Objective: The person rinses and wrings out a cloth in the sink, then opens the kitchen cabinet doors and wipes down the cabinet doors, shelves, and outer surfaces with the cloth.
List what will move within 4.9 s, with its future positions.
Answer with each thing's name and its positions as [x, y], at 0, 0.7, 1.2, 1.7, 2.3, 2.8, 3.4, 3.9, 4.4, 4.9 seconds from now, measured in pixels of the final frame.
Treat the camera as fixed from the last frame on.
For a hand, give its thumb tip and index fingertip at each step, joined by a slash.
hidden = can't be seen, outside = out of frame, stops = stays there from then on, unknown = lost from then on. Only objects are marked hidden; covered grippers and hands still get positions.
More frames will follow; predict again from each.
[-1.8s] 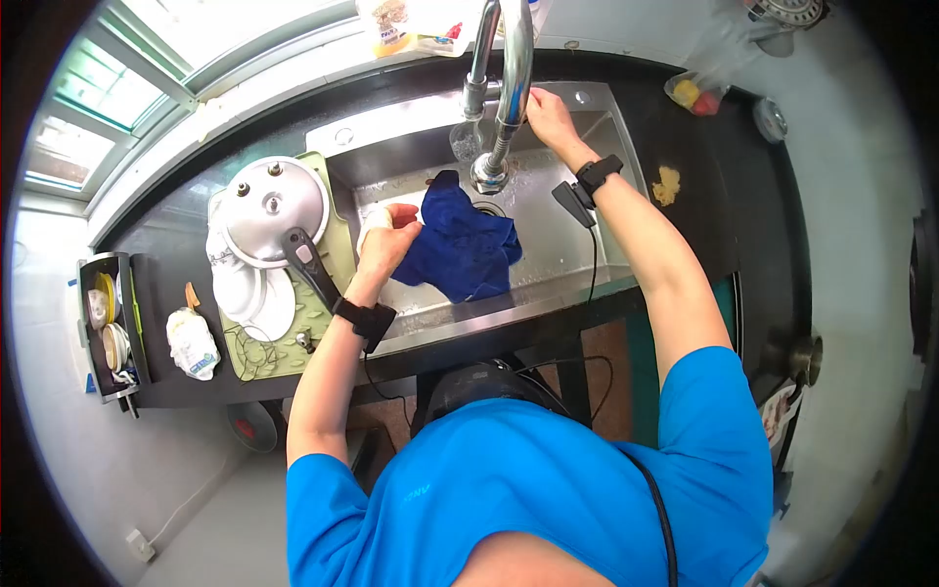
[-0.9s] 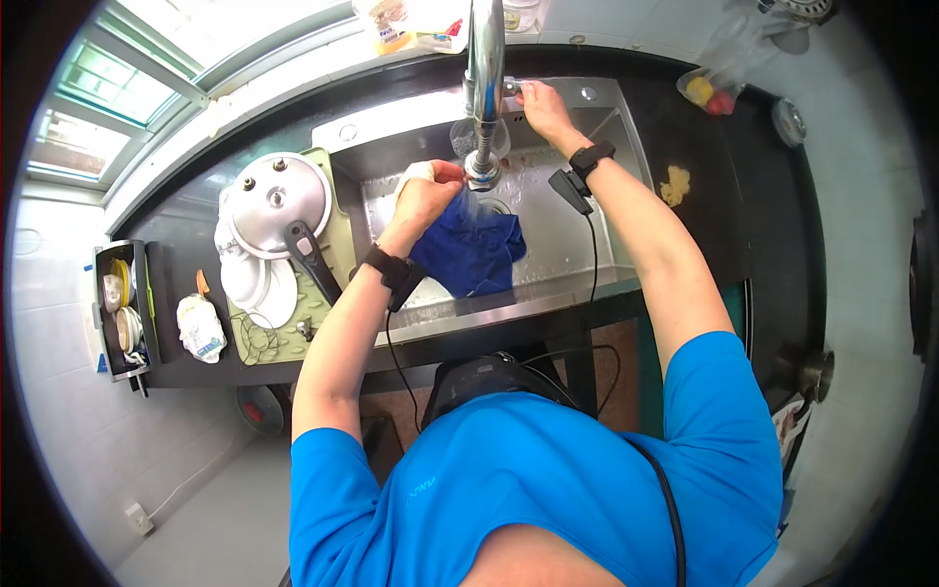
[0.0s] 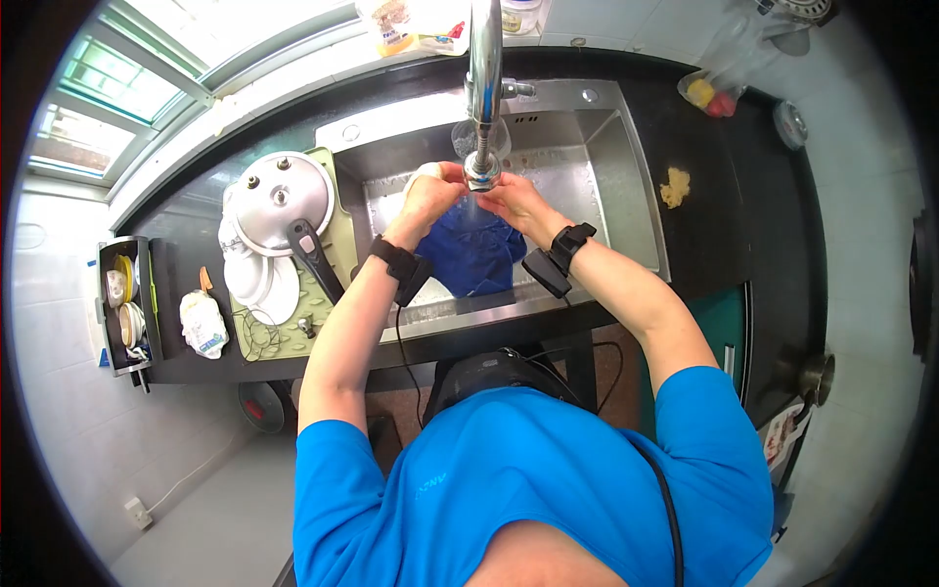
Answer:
dark blue cloth: [471, 249] [471, 249] [471, 249] [471, 249] [471, 249] [468, 243] [470, 237] [464, 226] [471, 206] [476, 219]
left hand: [465, 186]/[470, 174] [469, 189]/[476, 174] [470, 190]/[478, 174] [473, 192]/[480, 180] [476, 180]/[473, 179] [437, 218]/[435, 214] [443, 249]/[441, 237] [469, 229]/[462, 223] [446, 209]/[444, 200] [444, 230]/[442, 221]
right hand: [481, 185]/[477, 175] [480, 192]/[473, 178] [474, 192]/[468, 179] [472, 187]/[466, 188] [478, 184]/[474, 180] [510, 222]/[514, 209] [499, 194]/[496, 192] [495, 181]/[483, 183] [521, 171]/[508, 167] [489, 178]/[482, 182]

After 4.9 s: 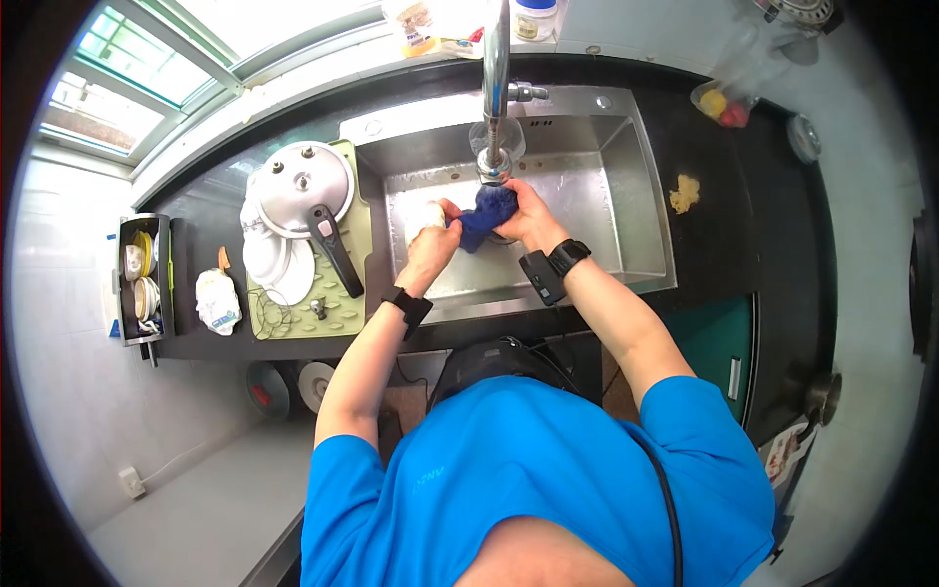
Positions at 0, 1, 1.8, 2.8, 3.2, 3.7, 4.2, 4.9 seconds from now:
left hand: [456, 220]/[454, 212] [478, 244]/[477, 226] [481, 237]/[491, 209] [476, 210]/[470, 208] [477, 215]/[472, 215] [466, 199]/[461, 195] [447, 212]/[445, 160] [475, 228]/[482, 203]
right hand: [502, 175]/[495, 178] [498, 175]/[475, 182] [489, 198]/[473, 196] [510, 166]/[494, 172] [499, 176]/[494, 185] [501, 181]/[480, 201] [506, 174]/[483, 186] [511, 171]/[473, 190]

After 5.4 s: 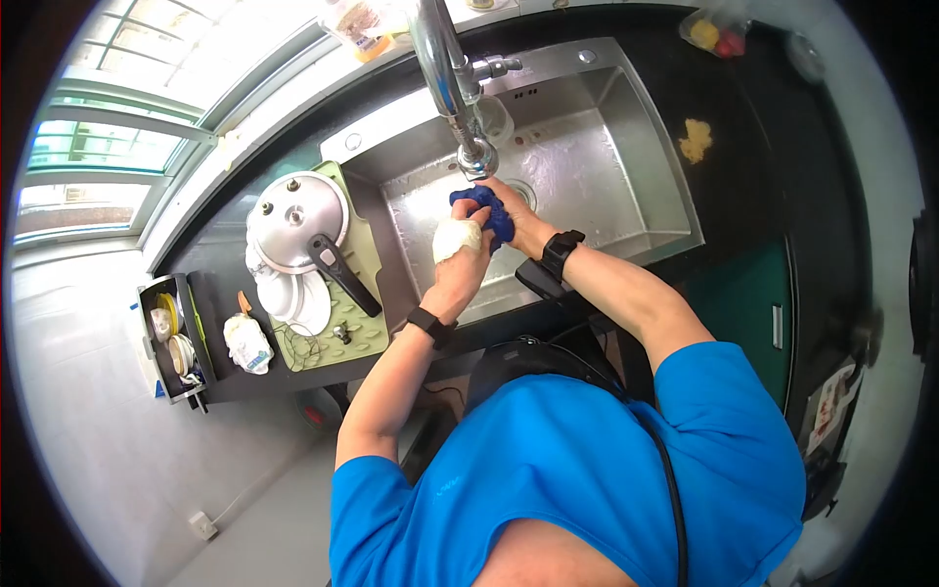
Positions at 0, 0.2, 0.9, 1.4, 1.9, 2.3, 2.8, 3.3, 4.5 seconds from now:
dark blue cloth: [487, 213] [489, 210] [483, 213] [477, 206] [486, 204] [484, 198] [494, 212] [491, 225] [507, 188]
left hand: [487, 230]/[488, 206] [488, 228]/[489, 205] [469, 218]/[460, 197] [467, 207]/[461, 198] [443, 205]/[440, 202] [486, 220]/[470, 207] [471, 202]/[475, 193] [460, 216]/[461, 195] [404, 156]/[407, 154]
right hand: [480, 174]/[470, 185] [482, 167]/[476, 181] [485, 168]/[472, 181] [491, 187]/[480, 195] [517, 166]/[506, 166] [494, 177]/[494, 161] [503, 195]/[497, 179] [484, 215]/[476, 239] [553, 118]/[557, 108]

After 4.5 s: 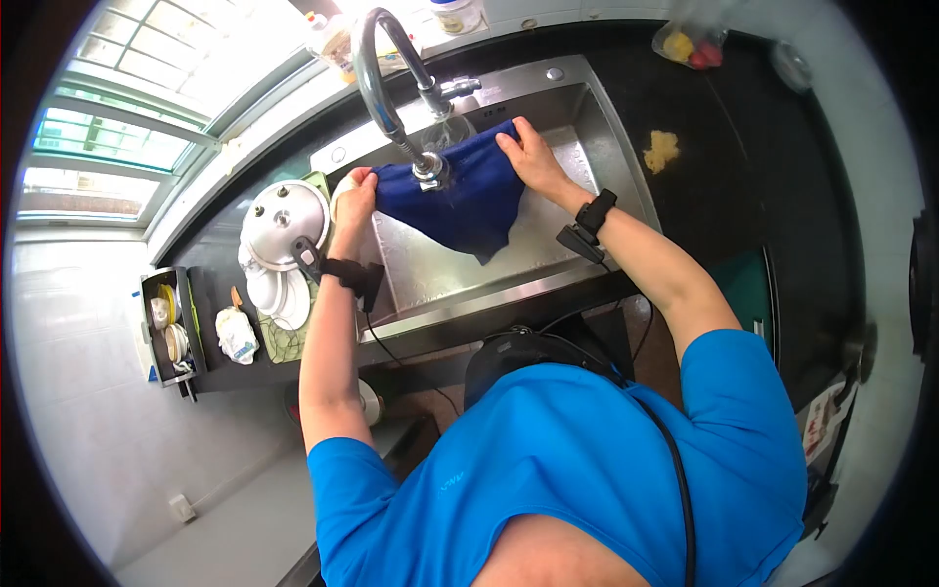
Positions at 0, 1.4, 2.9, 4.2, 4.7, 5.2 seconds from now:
dark blue cloth: [461, 198] [439, 214] [435, 208] [446, 229] [433, 208] [447, 201]
left hand: [372, 169]/[377, 167] [445, 209]/[428, 189] [435, 234]/[448, 210] [435, 230]/[435, 234] [426, 203]/[417, 194] [439, 218]/[436, 185]
right hand: [499, 133]/[506, 123] [454, 183]/[438, 184] [444, 190]/[427, 207] [457, 179]/[456, 189] [463, 179]/[448, 206] [453, 180]/[435, 182]

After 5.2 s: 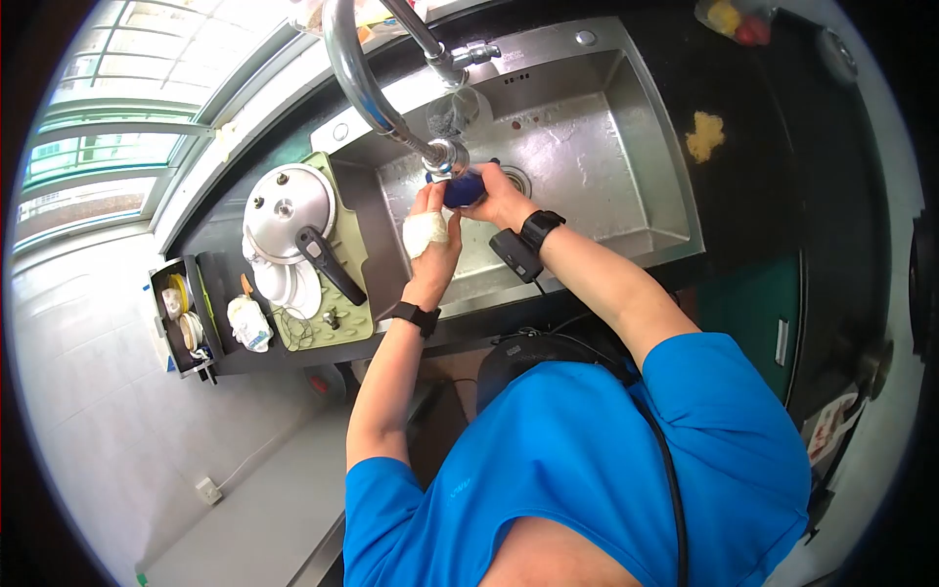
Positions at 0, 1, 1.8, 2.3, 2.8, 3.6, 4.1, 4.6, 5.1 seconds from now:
dark blue cloth: [464, 189] [469, 198] [458, 204] [465, 216] [461, 207] [472, 185] [464, 198] [482, 186] [456, 201]
left hand: [455, 212]/[450, 177] [449, 222]/[461, 188] [441, 193]/[452, 211] [452, 214]/[463, 228] [443, 209]/[463, 224] [355, 208]/[431, 194] [446, 192]/[446, 194] [445, 186]/[441, 177] [411, 184]/[408, 178]
right hand: [470, 160]/[450, 163] [471, 160]/[447, 164] [463, 147]/[456, 158] [448, 160]/[460, 182] [448, 162]/[452, 178] [477, 159]/[486, 156] [463, 186]/[473, 172] [501, 150]/[486, 171] [466, 191]/[463, 200]

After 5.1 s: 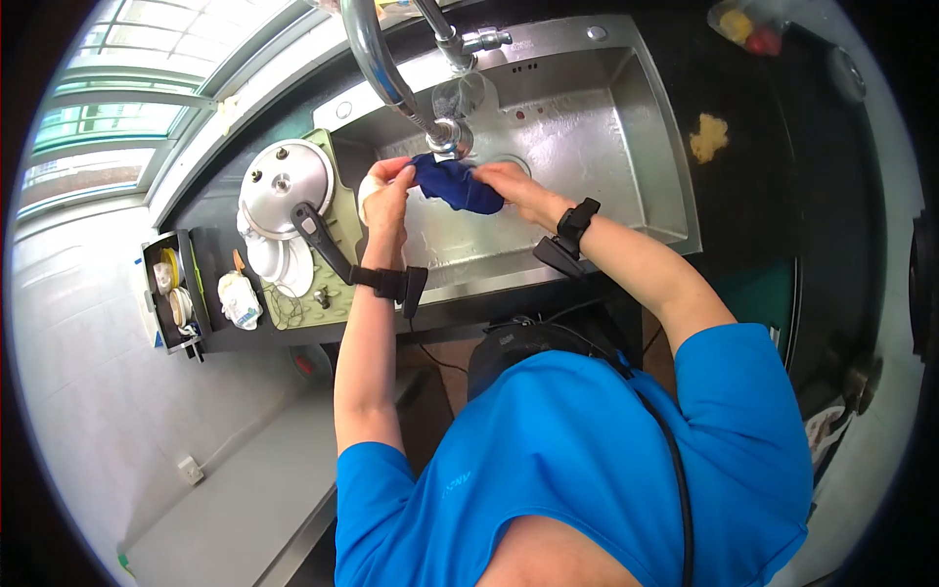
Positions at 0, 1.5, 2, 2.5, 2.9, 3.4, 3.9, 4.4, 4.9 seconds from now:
dark blue cloth: [456, 183] [451, 191] [447, 197] [459, 202] [461, 187] [448, 204] [449, 184] [471, 186] [464, 181]
left hand: [413, 163]/[410, 158] [421, 160]/[428, 164] [417, 170]/[416, 168] [442, 183]/[436, 170] [445, 187]/[441, 171] [407, 221]/[404, 199] [454, 214]/[475, 191] [450, 218]/[458, 186] [443, 191]/[445, 200]
right hand: [468, 174]/[464, 184] [465, 158]/[452, 163] [465, 151]/[444, 158] [454, 175]/[439, 181] [470, 166]/[455, 190] [467, 167]/[455, 172] [465, 167]/[444, 181] [492, 136]/[457, 150] [500, 119]/[480, 136]

